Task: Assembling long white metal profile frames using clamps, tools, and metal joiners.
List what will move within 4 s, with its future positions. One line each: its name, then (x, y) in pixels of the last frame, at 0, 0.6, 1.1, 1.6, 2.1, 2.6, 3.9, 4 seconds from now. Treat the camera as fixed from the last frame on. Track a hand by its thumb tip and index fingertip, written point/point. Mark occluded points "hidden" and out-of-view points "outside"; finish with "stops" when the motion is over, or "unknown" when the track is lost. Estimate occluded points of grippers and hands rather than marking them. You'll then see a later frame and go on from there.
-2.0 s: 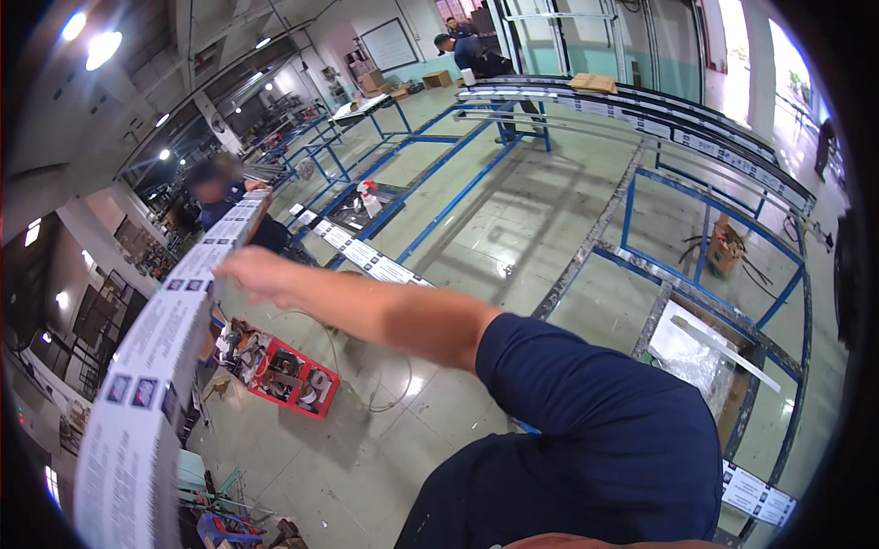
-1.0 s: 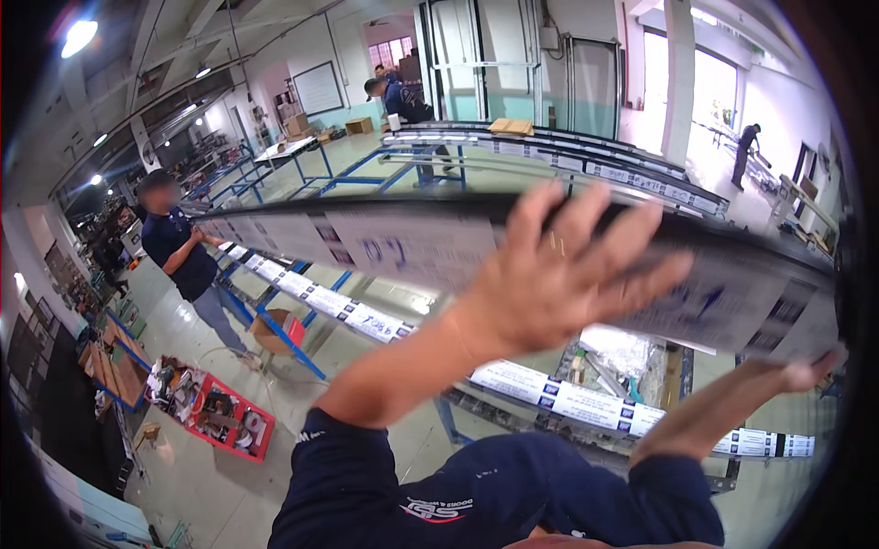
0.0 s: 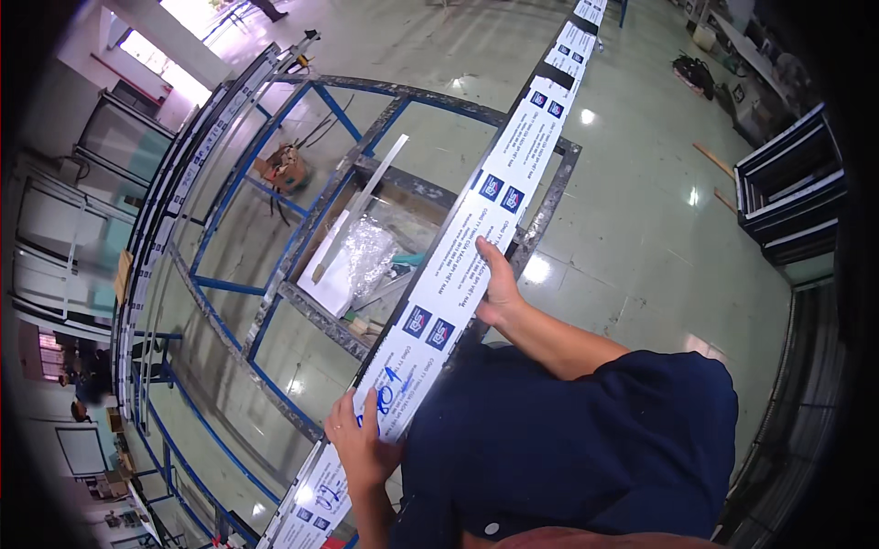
long white metal profile: (419, 350) (423, 407) (393, 460) (387, 450) (393, 453) (389, 452) (477, 320) (477, 320)
long white metal profile: (319, 451) (319, 451) (319, 451) (319, 451) (319, 451) (319, 451) (404, 331) (394, 324)
left hand: (396, 431)/(372, 390) (428, 434)/(415, 402) (427, 406)/(427, 384) (430, 398)/(427, 380) (429, 397)/(427, 382) (428, 398)/(422, 382) (408, 352)/(370, 320) (398, 346)/(362, 316)
right hand: (478, 239)/(456, 238) (506, 278)/(489, 281) (510, 268)/(494, 274) (480, 258)/(476, 274) (470, 273)/(479, 285) (502, 275)/(522, 278) (454, 208)/(501, 196) (442, 201)/(487, 184)

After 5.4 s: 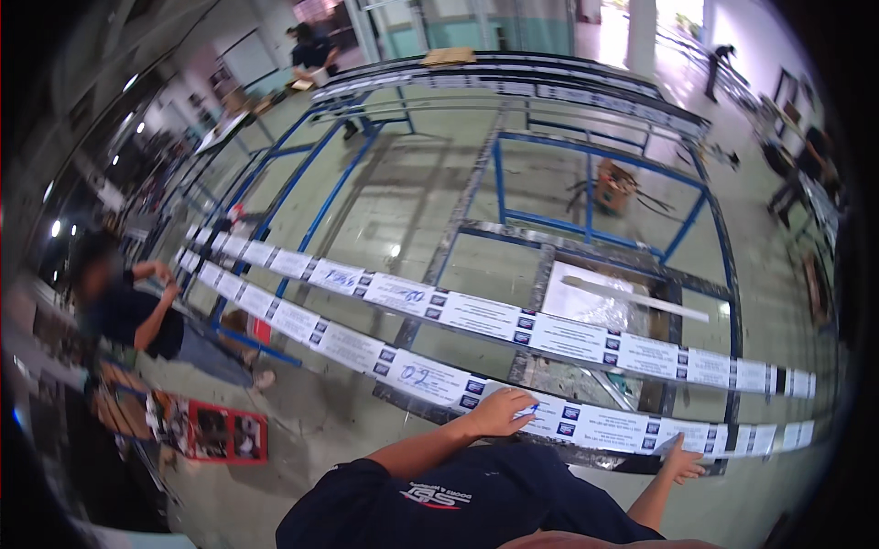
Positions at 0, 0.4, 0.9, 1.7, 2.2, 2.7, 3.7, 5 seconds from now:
long white metal profile: (433, 380) (245, 285) stops
left hand: (527, 419)/(531, 403) (370, 460)/(366, 452) (288, 547)/outside (224, 443)/(226, 447) (191, 378)/(193, 379) (178, 348)/(180, 347) (165, 354)/(161, 354) (210, 408)/(213, 413)
right hand: (682, 439)/(701, 454) (475, 354)/(489, 325) (307, 356)/(310, 331) (222, 312)/(226, 282) (209, 300)/(215, 271) (208, 299)/(213, 275) (211, 286)/(217, 272) (199, 278)/(209, 269)

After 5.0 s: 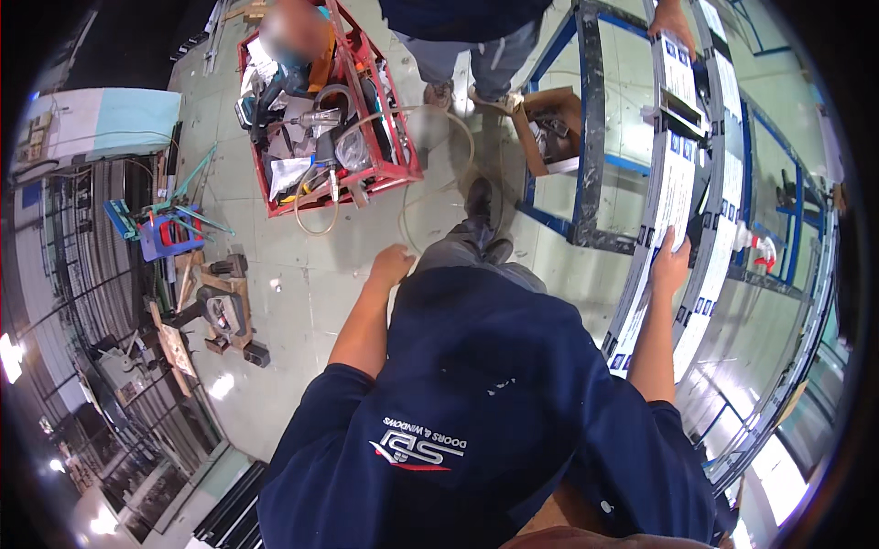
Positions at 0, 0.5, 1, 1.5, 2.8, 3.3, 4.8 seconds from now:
large black C-clamp: hidden hidden hidden hidden (357, 205) (365, 205) (373, 302)
left hand: (413, 257)/(405, 250) (411, 227)/(405, 220) (376, 211)/(363, 201) (383, 168)/(367, 155) (365, 198)/(354, 193) (377, 220)/(358, 214) (381, 339)/(374, 349)
right hand: (669, 229)/(681, 234) (654, 227)/(669, 234) (662, 240)/(680, 246) (694, 258)/(699, 261) (679, 243)/(687, 247) (672, 237)/(680, 242) (658, 223)/(674, 230)

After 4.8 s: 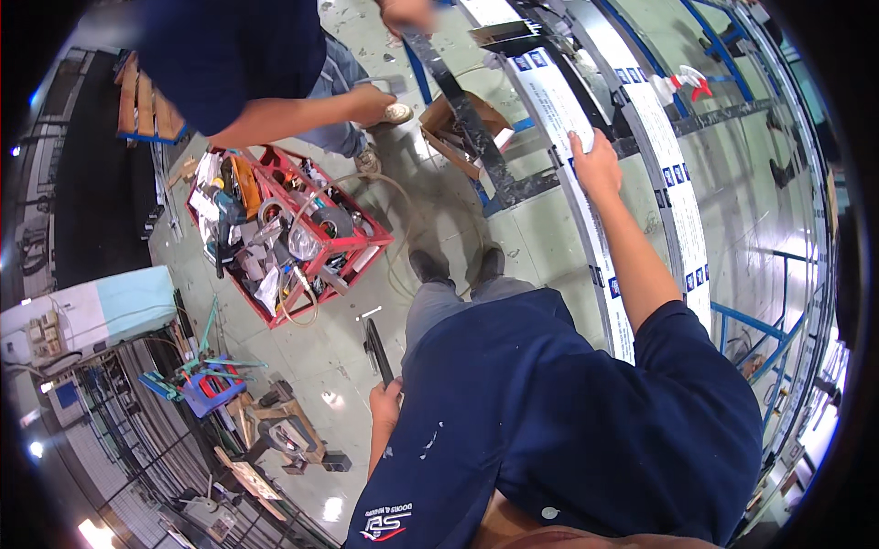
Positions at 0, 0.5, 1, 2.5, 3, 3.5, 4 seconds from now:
large black C-clamp: (378, 351) (376, 336) (380, 314) (424, 284) (434, 283) (402, 298) (358, 308)
left hand: (398, 380)/(399, 393) (388, 411)/(377, 413) (387, 382)/(378, 387) (416, 451)/(383, 409) (405, 431)/(366, 398) (366, 366)/(350, 347) (379, 326)/(367, 313)
right hand: (573, 136)/(598, 133) (533, 182)/(543, 161) (467, 210)/(466, 197) (423, 180)/(423, 223) (427, 219)/(419, 218) (409, 226)/(400, 221) (354, 295)/(350, 272)

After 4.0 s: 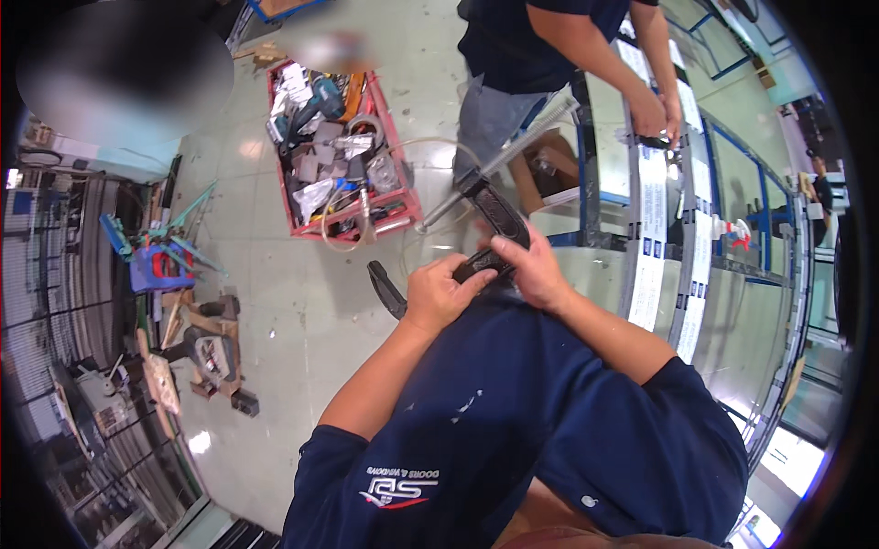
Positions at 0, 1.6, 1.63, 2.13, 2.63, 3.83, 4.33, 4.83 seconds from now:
large black C-clamp: (478, 254) (525, 284) (523, 280) (506, 265) (550, 267) (604, 274) (619, 278) (621, 269)
left hand: (490, 279)/(473, 264) (515, 274)/(513, 250) (508, 263)/(506, 244) (492, 250)/(500, 219) (537, 254)/(540, 231) (688, 346)/(733, 301) (688, 317)/(670, 289) (632, 228)/(643, 200)
right hand: (493, 240)/(488, 219) (529, 308)/(526, 313) (527, 306)/(525, 311) (517, 296)/(513, 301) (554, 292)/(552, 292) (587, 265)/(576, 262) (619, 285)/(610, 278) (612, 281)/(599, 285)

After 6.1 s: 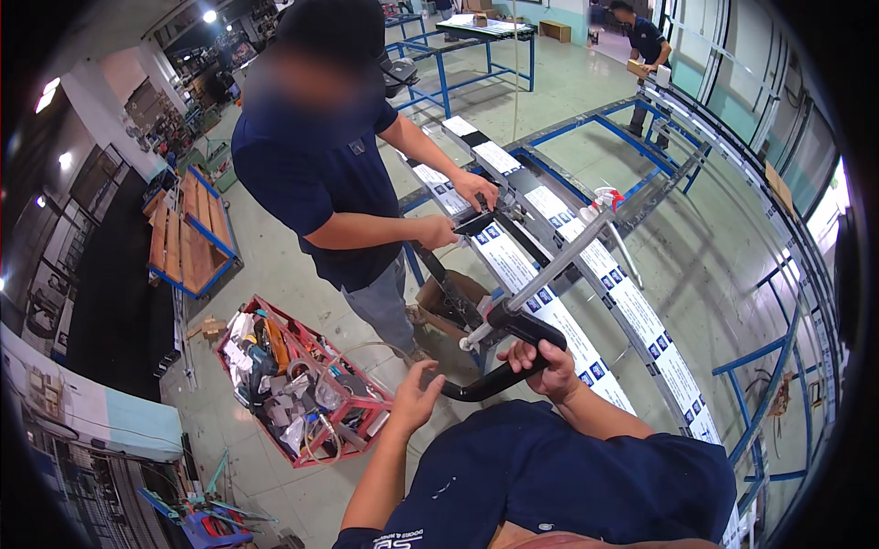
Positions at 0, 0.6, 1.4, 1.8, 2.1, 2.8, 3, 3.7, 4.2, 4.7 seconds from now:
large black C-clamp: (511, 350) (497, 370) (489, 374) (485, 384) (477, 384) (475, 386) (473, 384) (480, 383) (497, 380) (450, 379)
left hand: (443, 380)/(431, 363) (445, 390)/(449, 384) (446, 396)/(451, 401) (433, 415)/(438, 418) (425, 427)/(431, 429) (416, 426)/(418, 426) (414, 424)/(416, 424) (427, 465)/(428, 466) (412, 451)/(403, 440) (445, 398)/(441, 361)
right hand: (543, 344)/(529, 359) (516, 377)/(507, 385) (498, 385)/(492, 390) (491, 391)/(485, 394) (486, 392)/(479, 396) (486, 395)/(476, 395) (484, 394)/(475, 394) (494, 392)/(485, 391) (512, 388)/(505, 395) (464, 388)/(463, 384)

